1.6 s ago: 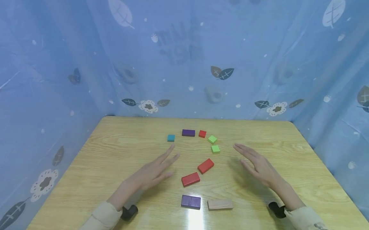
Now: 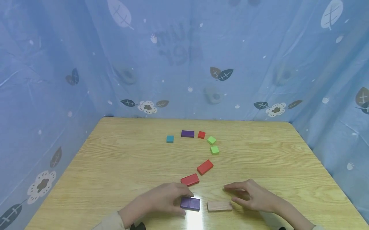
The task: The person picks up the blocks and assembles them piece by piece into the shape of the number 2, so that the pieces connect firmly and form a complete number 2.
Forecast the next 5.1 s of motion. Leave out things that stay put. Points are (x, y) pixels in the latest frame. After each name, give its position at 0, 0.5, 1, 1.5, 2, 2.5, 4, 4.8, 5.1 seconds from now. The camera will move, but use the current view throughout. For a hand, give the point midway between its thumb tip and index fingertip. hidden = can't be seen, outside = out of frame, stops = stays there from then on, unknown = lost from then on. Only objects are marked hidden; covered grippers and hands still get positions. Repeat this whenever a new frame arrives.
natural wood block: (220, 206) (220, 206) (220, 206) (220, 206) (218, 202) (216, 198) hidden hidden hidden
left hand: (190, 207) (191, 206) (189, 203) (188, 203) (189, 203) (189, 203) (187, 203) (188, 179) (187, 182)
right hand: (229, 195) (229, 195) (229, 196) (224, 206) (223, 207) (221, 202) (196, 204) stops

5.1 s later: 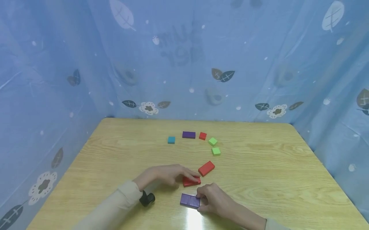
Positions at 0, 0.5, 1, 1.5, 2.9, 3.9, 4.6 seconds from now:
red rectangular block: (191, 181) (192, 181) (195, 177) (195, 183) (198, 188) (200, 187) (201, 187)
left hand: (189, 183) (193, 180) (195, 179) (196, 185) (200, 188) (200, 190) (196, 201)

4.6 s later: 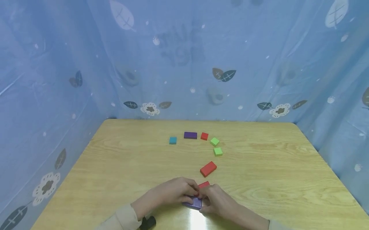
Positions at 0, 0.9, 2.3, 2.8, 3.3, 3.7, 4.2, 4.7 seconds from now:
red rectangular block: (209, 169) (209, 169) (214, 171) (217, 184) stops
right hand: (199, 206) (214, 176) (216, 172) (218, 184) (219, 183) (219, 183) stops

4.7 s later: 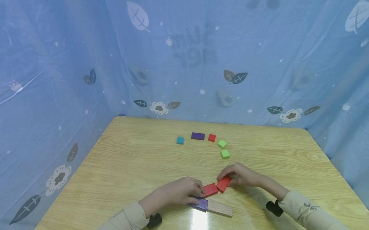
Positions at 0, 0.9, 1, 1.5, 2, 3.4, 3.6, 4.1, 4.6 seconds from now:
lime green square block: (225, 154) (225, 154) (225, 154) (225, 154) (225, 154) (224, 155) (225, 153) (231, 145) (231, 146)
right hand: (224, 184) (223, 182) (223, 179) (231, 145) (233, 143) (225, 156) (227, 154) (233, 146) (232, 149)

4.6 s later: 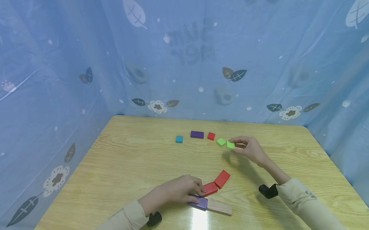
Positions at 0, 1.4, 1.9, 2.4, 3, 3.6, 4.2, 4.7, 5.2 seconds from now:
lime green square block: (231, 145) (224, 167) (228, 172) (234, 166) (233, 162) (230, 162) (227, 160) (226, 163) (225, 166)
right hand: (232, 147) (224, 169) (230, 174) (236, 168) (236, 164) (233, 164) (229, 161) (228, 165) (226, 168)

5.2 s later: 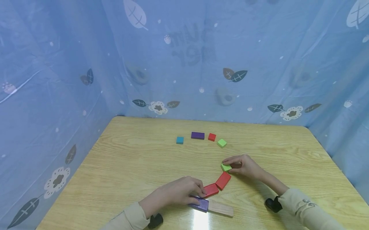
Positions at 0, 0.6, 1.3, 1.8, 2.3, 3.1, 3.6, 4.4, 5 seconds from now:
lime green square block: (222, 142) (222, 142) (222, 142) (222, 142) (222, 140) (225, 135) (222, 142) (218, 154) (218, 157)
right hand: (227, 169) (228, 167) (234, 129) (223, 138) (224, 137) (225, 134) (222, 142) (216, 155) (216, 157)

